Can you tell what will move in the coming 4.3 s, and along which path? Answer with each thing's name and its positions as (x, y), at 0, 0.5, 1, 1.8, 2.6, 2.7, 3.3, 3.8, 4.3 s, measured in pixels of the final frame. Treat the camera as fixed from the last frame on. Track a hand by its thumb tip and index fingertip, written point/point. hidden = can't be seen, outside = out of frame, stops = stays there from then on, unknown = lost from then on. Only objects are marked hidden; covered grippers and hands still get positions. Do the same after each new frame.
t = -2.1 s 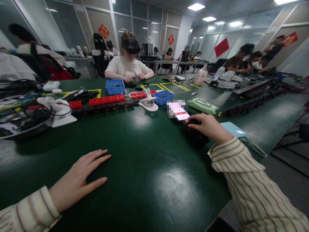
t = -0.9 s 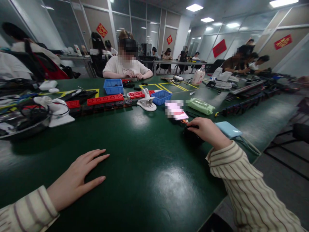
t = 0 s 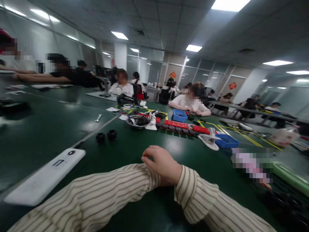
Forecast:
black plastic ring nut: (112, 135) (106, 135) (136, 151) (205, 188) (200, 184) (200, 184) (200, 184) (204, 185) (208, 185)
black plastic ring nut: hidden hidden hidden hidden (295, 199) (296, 199) (292, 201) (289, 198) (289, 198)
right hand: (143, 159)/(143, 159) (105, 135)/(107, 130) (154, 141)/(154, 141) (285, 181)/(275, 167) (293, 203)/(285, 190) (293, 203)/(284, 188) (294, 207)/(282, 189) (286, 196)/(274, 182) outside

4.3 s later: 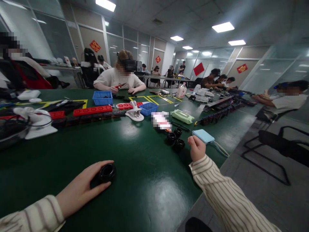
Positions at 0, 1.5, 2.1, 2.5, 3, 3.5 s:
black plastic ring nut: (107, 173) (82, 172) (82, 175) (82, 172) (79, 175) (81, 172)
left hand: (109, 180)/(112, 163) (89, 180)/(90, 168) (86, 188)/(92, 160) (85, 179)/(90, 165) (88, 184)/(92, 163) (86, 187)/(89, 159)
right hand: (190, 136)/(188, 144) (64, 189)/(82, 166) (63, 192)/(65, 165) (68, 186)/(78, 166) (62, 190)/(61, 168) (59, 189)/(69, 156)

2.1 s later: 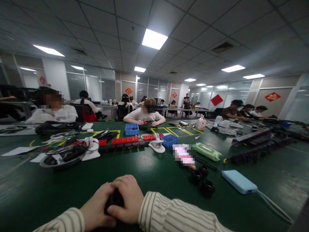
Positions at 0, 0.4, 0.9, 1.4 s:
left hand: (113, 219)/(121, 187) (115, 207)/(120, 193) (117, 214)/(122, 191) (114, 218)/(119, 186)
right hand: (105, 213)/(110, 186) (106, 210)/(114, 191) (109, 209)/(108, 189) (103, 208)/(111, 179)

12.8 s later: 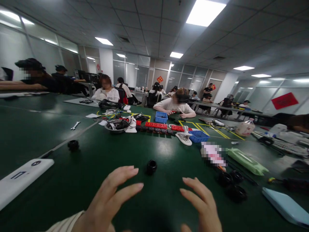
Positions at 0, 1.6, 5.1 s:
black plastic ring nut: (152, 168) (151, 142) (153, 144)
left hand: (132, 220)/(139, 185) (151, 145)/(150, 142) (155, 150)/(152, 145)
right hand: (174, 219)/(176, 191) (149, 142)/(149, 138) (161, 131)/(162, 128)

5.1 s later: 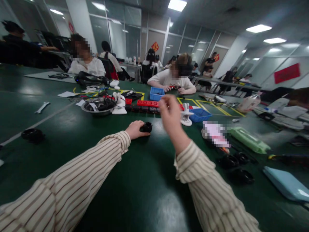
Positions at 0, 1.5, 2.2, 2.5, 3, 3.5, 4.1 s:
black plastic ring nut: (146, 128) (145, 130) (143, 135) (145, 130) (143, 133) (144, 131) (144, 129)
left hand: (149, 134)/(145, 129) (146, 136)/(148, 126) stops
right hand: (155, 111)/(156, 108) (140, 132)/(144, 123) (141, 135)/(139, 132) (139, 131)/(145, 127) (140, 134)/(138, 130) (140, 131)/(142, 129) (140, 131)/(145, 124)

